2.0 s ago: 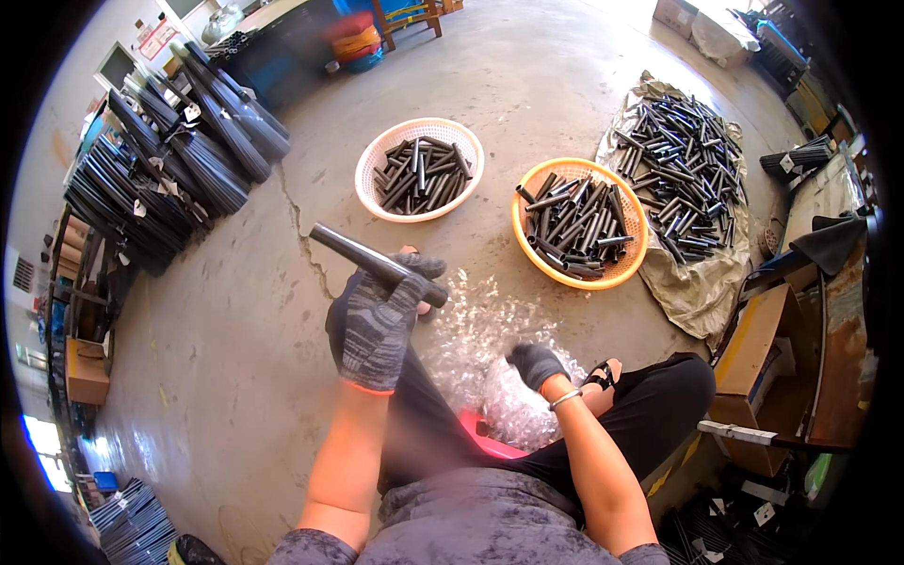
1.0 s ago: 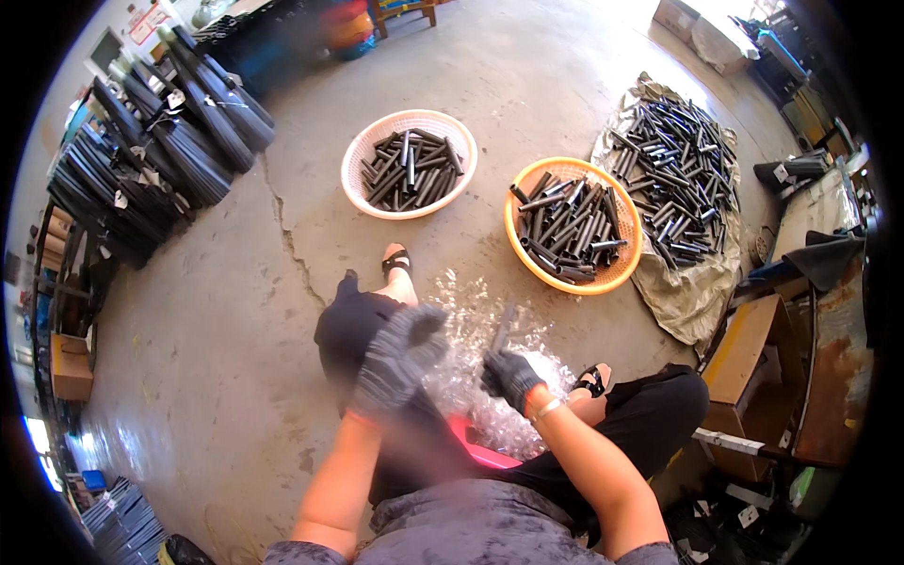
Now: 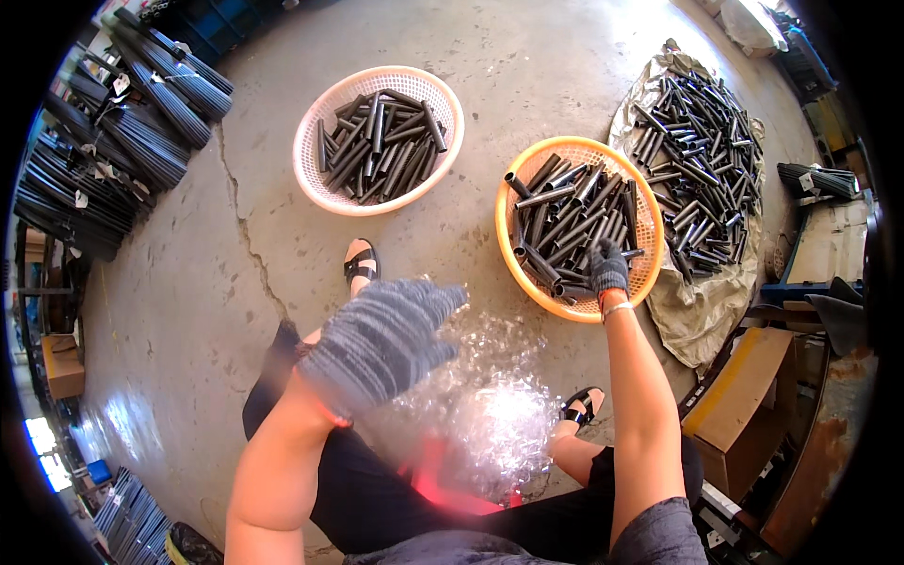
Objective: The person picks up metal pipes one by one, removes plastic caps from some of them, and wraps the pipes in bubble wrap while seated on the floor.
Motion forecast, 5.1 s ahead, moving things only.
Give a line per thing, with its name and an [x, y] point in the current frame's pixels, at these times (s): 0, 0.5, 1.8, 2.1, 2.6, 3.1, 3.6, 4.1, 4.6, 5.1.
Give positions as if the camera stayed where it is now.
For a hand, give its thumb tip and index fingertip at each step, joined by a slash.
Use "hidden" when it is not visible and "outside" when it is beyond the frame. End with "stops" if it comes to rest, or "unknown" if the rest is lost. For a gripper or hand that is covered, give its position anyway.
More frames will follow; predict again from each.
black metal pipe: hidden [579, 258] [552, 359] [545, 359] [476, 359] [405, 280] [422, 290] [416, 272] [465, 310] [459, 338]
clear plastic film strip: hidden hidden [587, 355] [645, 330] hidden hidden hidden hidden hidden hidden
left hand: [441, 348]/[450, 301] [451, 353]/[452, 307] [551, 386]/[565, 357] [547, 399]/[570, 367] [517, 370]/[531, 317] [443, 254]/[450, 227] [462, 314]/[479, 270] [438, 274]/[436, 241] [499, 346]/[503, 300] [493, 309]/[503, 302]
right hand: [590, 249]/[597, 243] [572, 247]/[576, 241] [606, 350]/[598, 358] [713, 326]/[698, 340] [624, 337]/[627, 339] [661, 303]/[659, 304] [514, 315]/[524, 231] [500, 303]/[504, 286] [505, 318]/[502, 293] [517, 341]/[516, 336]

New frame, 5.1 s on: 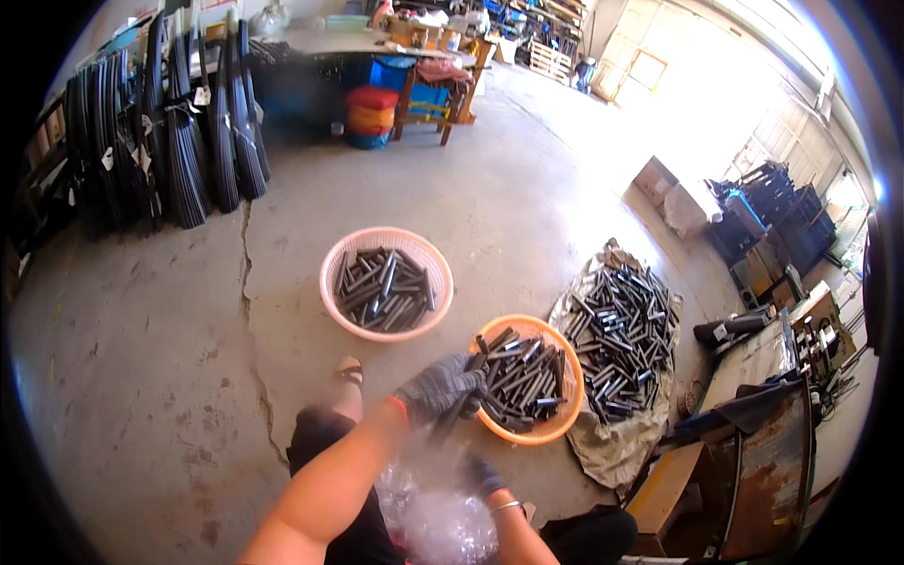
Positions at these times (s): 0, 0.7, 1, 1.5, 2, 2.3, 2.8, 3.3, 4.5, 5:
black metal pipe: [458, 398] [450, 402] [450, 405] [456, 404] [467, 403] [464, 400] [467, 400] [477, 405] [477, 391] [480, 394]
left hand: [481, 379]/[483, 380] [487, 381]/[486, 386] [489, 383]/[490, 387] [488, 385]/[490, 391] [490, 389]/[491, 394] [491, 385]/[489, 390] [497, 388]/[496, 394] [492, 399]/[490, 401] [488, 391]/[489, 395] [486, 404]/[484, 403]
right hand: [464, 442]/[462, 440] [460, 456]/[460, 444] [460, 415]/[457, 405] [475, 402]/[466, 397] [480, 401]/[475, 398] [450, 462]/[447, 459] [452, 467]/[453, 462] [452, 480]/[447, 473] [457, 469]/[455, 459] [443, 483]/[447, 478]

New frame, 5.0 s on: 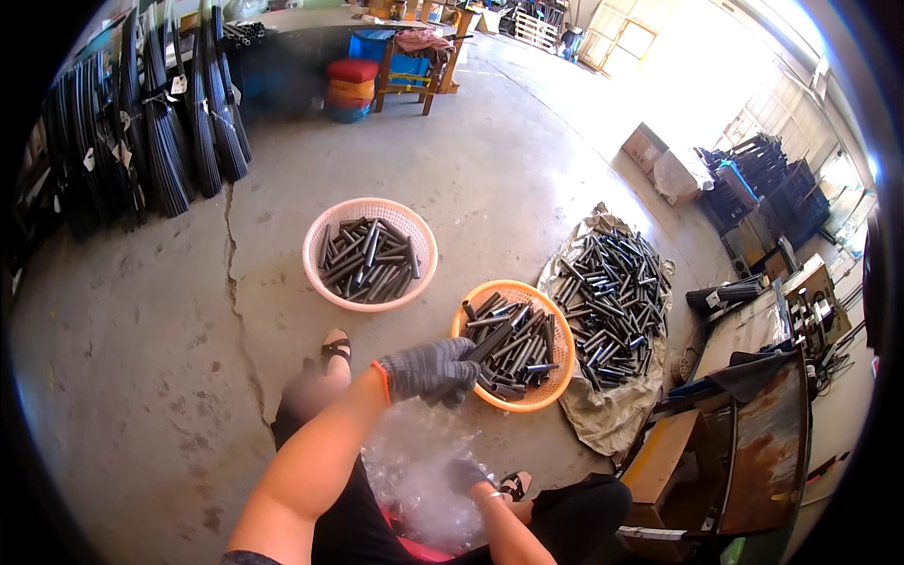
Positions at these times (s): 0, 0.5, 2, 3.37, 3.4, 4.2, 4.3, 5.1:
black metal pipe: [470, 360] [473, 355] [469, 350] [477, 353] [472, 353] [478, 350] [473, 346] [475, 342]
right hand: [440, 454]/[444, 449] [449, 448]/[453, 441] [472, 373]/[465, 365] [458, 423]/[456, 433] [454, 443]/[454, 449] [477, 386]/[464, 381] [462, 380]/[451, 382] [451, 435]/[452, 434]

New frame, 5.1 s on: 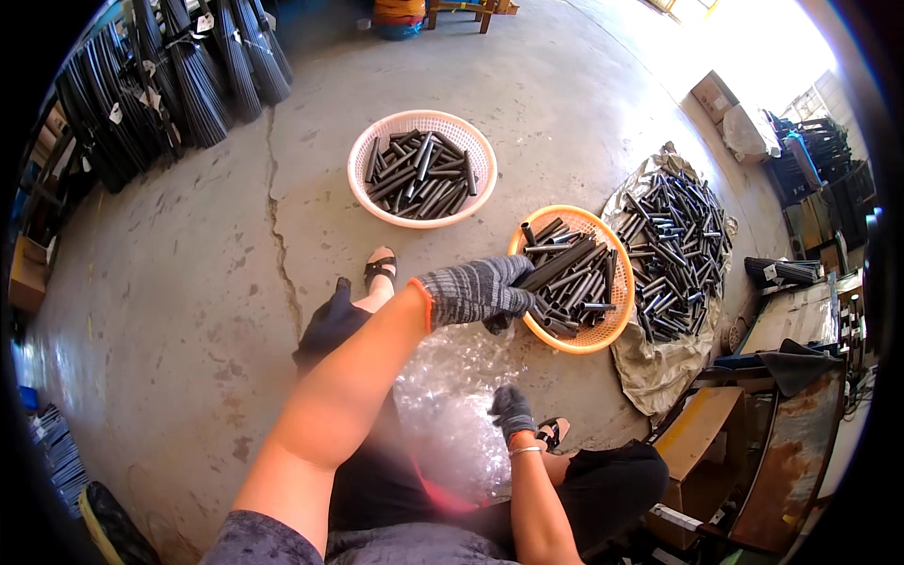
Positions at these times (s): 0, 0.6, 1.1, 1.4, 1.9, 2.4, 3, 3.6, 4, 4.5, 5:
black metal pipe: [544, 274] [543, 266] [550, 268] [535, 253] [541, 257] [552, 261] [555, 261] [565, 259] [568, 328] [511, 207] [503, 195]
left hand: [539, 303]/[534, 298] [535, 300]/[538, 292] [541, 304]/[533, 300] [532, 289]/[531, 280] [533, 295]/[534, 288] [545, 295]/[538, 293] [541, 294]/[536, 292] [553, 293]/[543, 290] [528, 340]/[530, 331] [522, 261]/[522, 250] [523, 252]/[518, 248]
right hand: [501, 375]/[502, 374] [511, 365]/[509, 360] [498, 381]/[500, 379] [502, 319]/[499, 312] [519, 309]/[521, 283] [540, 315]/[525, 315] [529, 320]/[519, 308] [537, 308]/[522, 293] [502, 363]/[494, 371] [506, 367]/[502, 377] [514, 338]/[536, 315]

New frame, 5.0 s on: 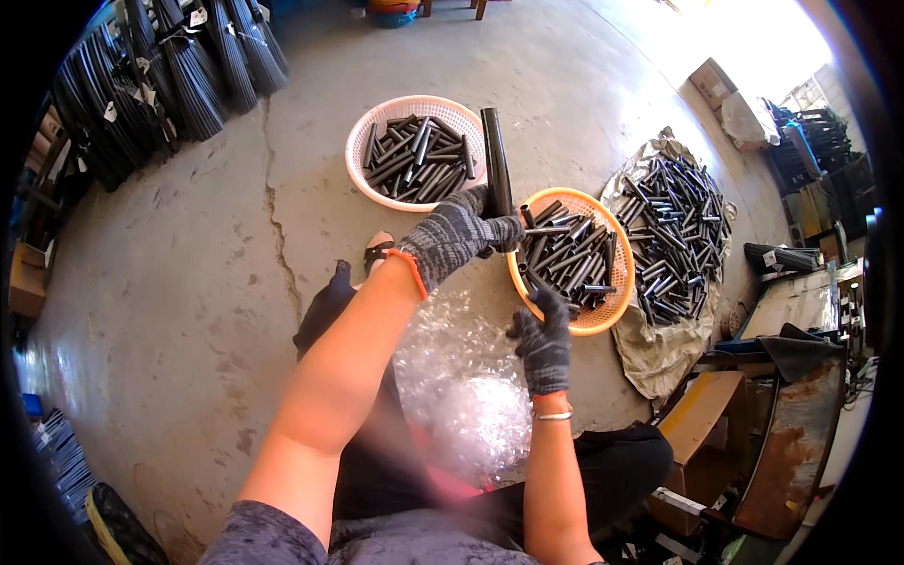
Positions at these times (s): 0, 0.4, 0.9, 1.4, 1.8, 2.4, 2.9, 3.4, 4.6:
black metal pipe: [497, 174] [476, 157] [513, 294] [473, 211] [447, 161] stops
black metal pipe: [530, 219] [530, 219] [530, 219] [530, 219] [530, 219] [541, 216] [574, 267] [579, 273] [582, 276]
left hand: [519, 228]/[514, 224] [513, 216]/[510, 205] [490, 312]/[488, 293] [490, 280]/[484, 251] [477, 283]/[474, 248] [484, 294]/[483, 260] [547, 274]/[548, 258] [562, 296]/[570, 268] [557, 297]/[572, 273]
right hand: [512, 316]/[534, 294] [480, 345]/[478, 346] [541, 281]/[539, 270] [499, 270]/[479, 267] [499, 257]/[501, 257] [522, 245]/[524, 242] [572, 310]/[565, 301] [571, 307]/[581, 294] [568, 304]/[572, 296]

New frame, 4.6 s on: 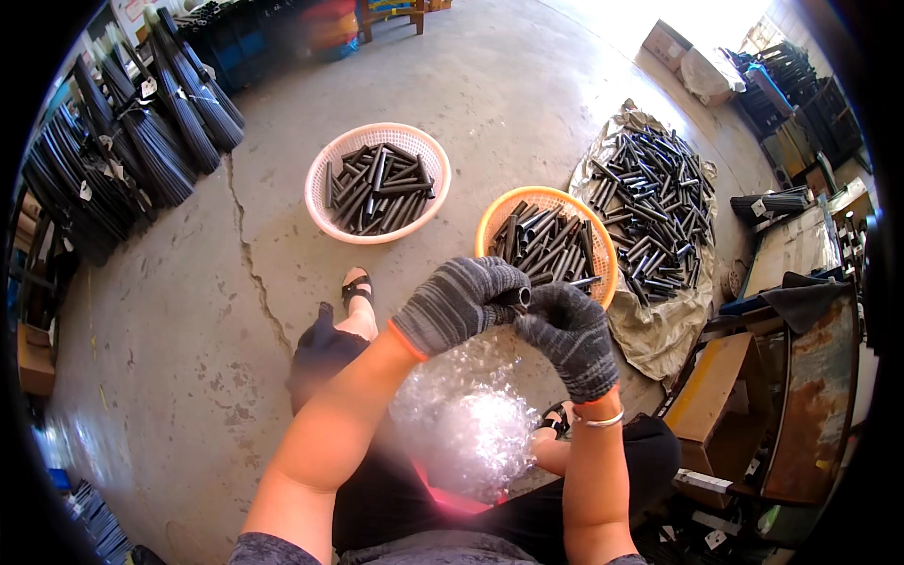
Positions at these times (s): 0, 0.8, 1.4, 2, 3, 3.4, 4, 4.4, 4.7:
black metal pipe: [511, 297] [514, 315] [512, 298] [501, 292] stops
left hand: [513, 313]/[525, 284] [522, 338]/[539, 311] [519, 329]/[521, 298] [518, 310]/[514, 285] [513, 306]/[523, 278] [524, 315]/[527, 287] [516, 318]/[524, 285] stops
right hand: [527, 318]/[530, 309] [576, 286]/[575, 285] [537, 320]/[544, 302] [532, 302]/[536, 296] [533, 300]/[539, 300] [541, 305]/[548, 304] [536, 310]/[544, 292] [540, 308]/[547, 299] [557, 306]/[563, 299]

